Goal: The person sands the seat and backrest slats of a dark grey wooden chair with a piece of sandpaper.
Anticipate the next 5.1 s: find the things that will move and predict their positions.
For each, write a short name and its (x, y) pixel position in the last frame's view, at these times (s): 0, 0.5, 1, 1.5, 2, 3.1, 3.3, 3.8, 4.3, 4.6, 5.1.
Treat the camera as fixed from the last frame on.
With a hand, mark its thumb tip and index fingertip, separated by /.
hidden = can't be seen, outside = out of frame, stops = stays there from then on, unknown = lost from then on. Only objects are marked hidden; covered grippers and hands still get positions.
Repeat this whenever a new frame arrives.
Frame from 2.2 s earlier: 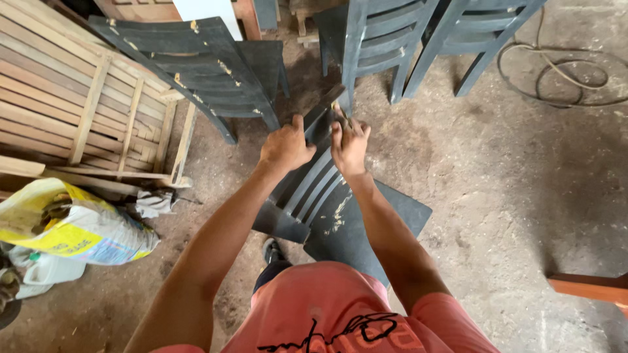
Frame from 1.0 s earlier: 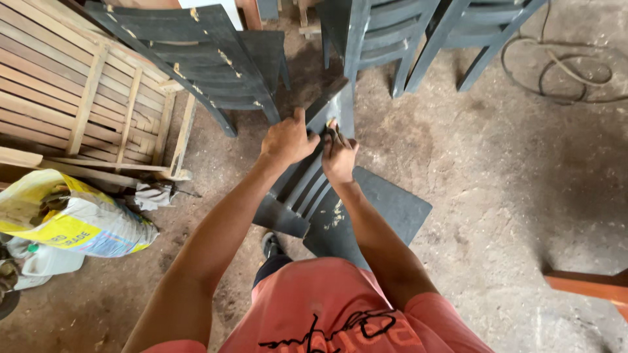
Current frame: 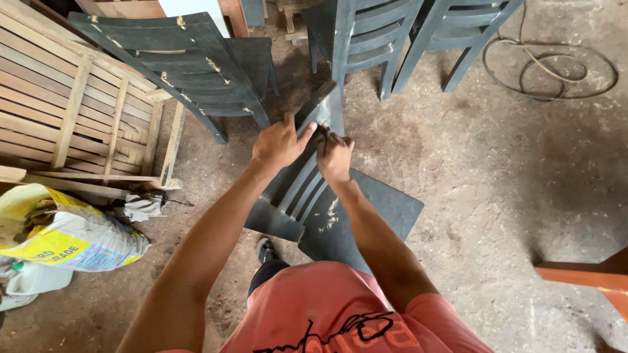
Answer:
folded piece of sandpaper: (323, 134) (321, 144) (326, 129) (317, 157) (322, 224) outside outside outside outside outside (408, 279)
left hand: (313, 125)/(287, 119) (308, 126)/(287, 121) (305, 128)/(289, 125) (303, 128)/(287, 125) (286, 161)/(278, 128) (194, 327)/(198, 322) (188, 339)/(180, 343) (234, 346)/(229, 343) outside outside (334, 301)/(318, 291)
right hand: (323, 137)/(320, 137) (320, 146)/(317, 145) (327, 131)/(324, 137) (316, 159)/(310, 154) (319, 233)/(317, 222) outside outside outside outside outside (408, 283)/(409, 280)

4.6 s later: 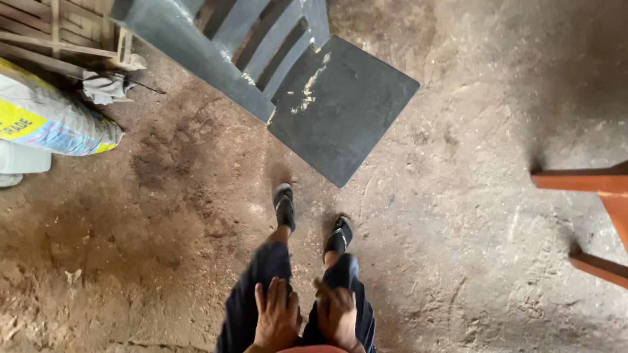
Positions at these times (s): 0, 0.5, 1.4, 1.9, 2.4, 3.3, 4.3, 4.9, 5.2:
dark grey wooden chair: (302, 78) (302, 78) (314, 129) (318, 111) (315, 101) (308, 94) (314, 86) (320, 89) (321, 103)
folded piece of sandpaper: (323, 289) (386, 166) (404, 128) (397, 136) (391, 95) (310, 157) (328, 136) (390, 120) (397, 153)
left hand: (302, 322)/(294, 303) (306, 190)/(291, 181) (299, 175)/(289, 163) (282, 134)/(283, 128) (295, 127)/(283, 117) (293, 112)/(278, 95) (289, 107)/(272, 92) (293, 115)/(276, 100) (312, 154)/(298, 127)
right hand: (323, 299)/(320, 284) (385, 170)/(387, 168) (399, 132)/(405, 131) (392, 140)/(398, 135) (391, 99)/(394, 98) (306, 154)/(306, 148) (340, 137)/(342, 125) (394, 123)/(399, 116) (397, 154)/(394, 151)

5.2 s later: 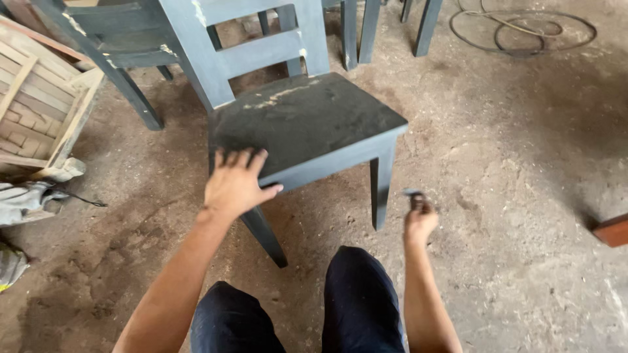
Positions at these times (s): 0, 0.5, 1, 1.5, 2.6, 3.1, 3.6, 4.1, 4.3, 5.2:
dark grey wooden chair: (289, 103) (287, 142) (260, 139) (260, 130) (260, 121) stops
folded piece of sandpaper: (414, 195) (378, 169) (364, 197) (362, 166) (339, 29) (347, 79) (352, 57) (348, 71) (351, 44) (348, 53)
left hand: (285, 187)/(258, 149) (263, 261)/(272, 225) (165, 213)/(165, 181) (247, 189)/(224, 169) (297, 168)/(273, 142) (298, 166)/(275, 142) (299, 165)/(275, 140) (296, 164)/(271, 142) stops
right hand: (416, 196)/(409, 194) (384, 168)/(385, 165) (362, 204)/(365, 191) (364, 165)/(367, 154) (337, 54)/(347, 30) (335, 78)/(345, 60) (341, 60)/(346, 44) (339, 69)/(345, 50) (340, 58)/(347, 38) (342, 62)/(347, 43)

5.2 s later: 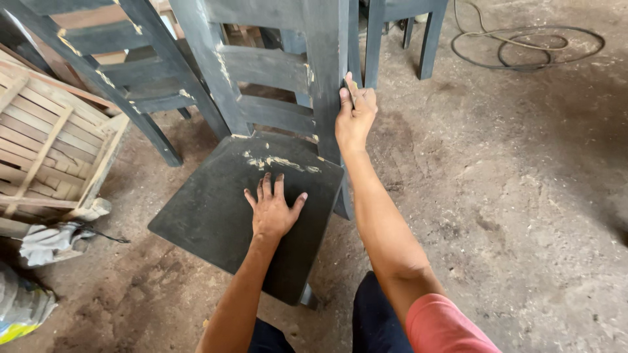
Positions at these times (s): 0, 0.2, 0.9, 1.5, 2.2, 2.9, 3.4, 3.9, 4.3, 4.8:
folded piece of sandpaper: (348, 90) (349, 107) (358, 72) (369, 30) (339, 23) (334, 163) (342, 211) (352, 188) (350, 171) (350, 178)

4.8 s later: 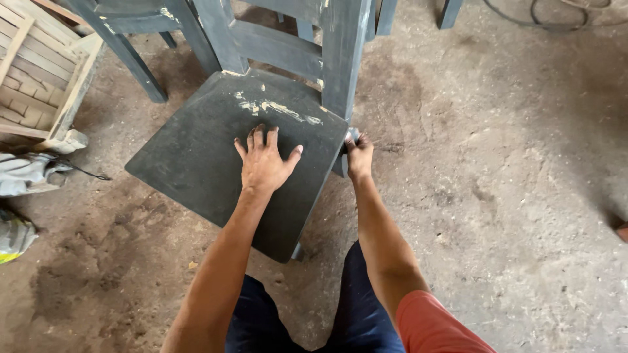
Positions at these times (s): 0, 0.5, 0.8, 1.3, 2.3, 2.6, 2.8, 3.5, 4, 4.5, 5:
dark grey wooden chair: (265, 108) (264, 108) (261, 112) (247, 125) (302, 118) (317, 111) (319, 114) (324, 117) (301, 109) (284, 115) (279, 119)
folded piece of sandpaper: (352, 135) (355, 117) (359, 180) (253, 253) (390, 144) (384, 151) (385, 148) (390, 156) (386, 153) (369, 150) (240, 266)
left hand: (300, 150)/(272, 127) (298, 151)/(272, 128) (296, 152)/(270, 130) (169, 151)/(149, 140) (255, 216)/(239, 228) (272, 212)/(237, 201) (280, 189)/(245, 175) (345, 266)/(336, 270) (274, 209)/(232, 193) (245, 150)/(238, 146) (241, 153)/(237, 143)
right hand: (348, 131)/(348, 129) (348, 123)/(349, 123) (353, 175)/(352, 181) (251, 258)/(257, 251) (395, 154)/(402, 153) (388, 152)/(394, 149) (387, 157)/(392, 154) (389, 161)/(394, 153) (383, 157)/(395, 148) (366, 154)/(373, 146) (241, 271)/(240, 262)

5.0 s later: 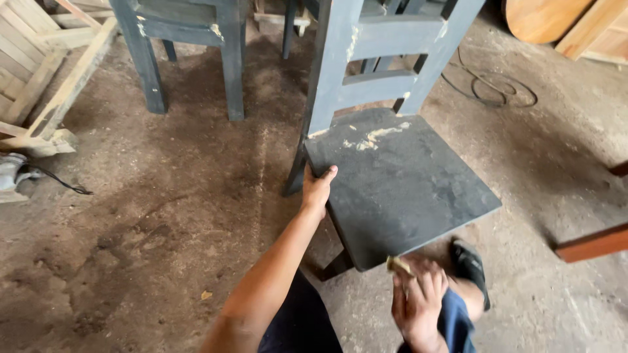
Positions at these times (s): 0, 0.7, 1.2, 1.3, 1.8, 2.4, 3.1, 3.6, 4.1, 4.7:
dark grey wooden chair: (375, 139) (384, 137) (412, 132) (409, 130) (417, 120) (417, 115) (409, 117) (405, 129) (428, 142) (412, 147)
folded piece of sandpaper: (398, 265) (410, 189) (358, 164) (306, 122) (330, 52) outside outside (334, 66) (375, 248) (459, 196)
left hand: (334, 167)/(318, 158) (336, 165)/(318, 156) (351, 158)/(353, 159) (313, 132)/(302, 121) (345, 60)/(328, 44) outside outside (338, 80)/(330, 69) (365, 248)/(365, 244) (371, 217)/(347, 215)
right hand: (399, 270)/(402, 261) (418, 193)/(423, 190) (382, 165)/(378, 156) (376, 168)/(376, 144) (375, 167)/(378, 141) (376, 168)/(378, 141) (375, 167)/(378, 141) (373, 170)/(375, 145) (411, 268)/(404, 223) (462, 199)/(467, 201)

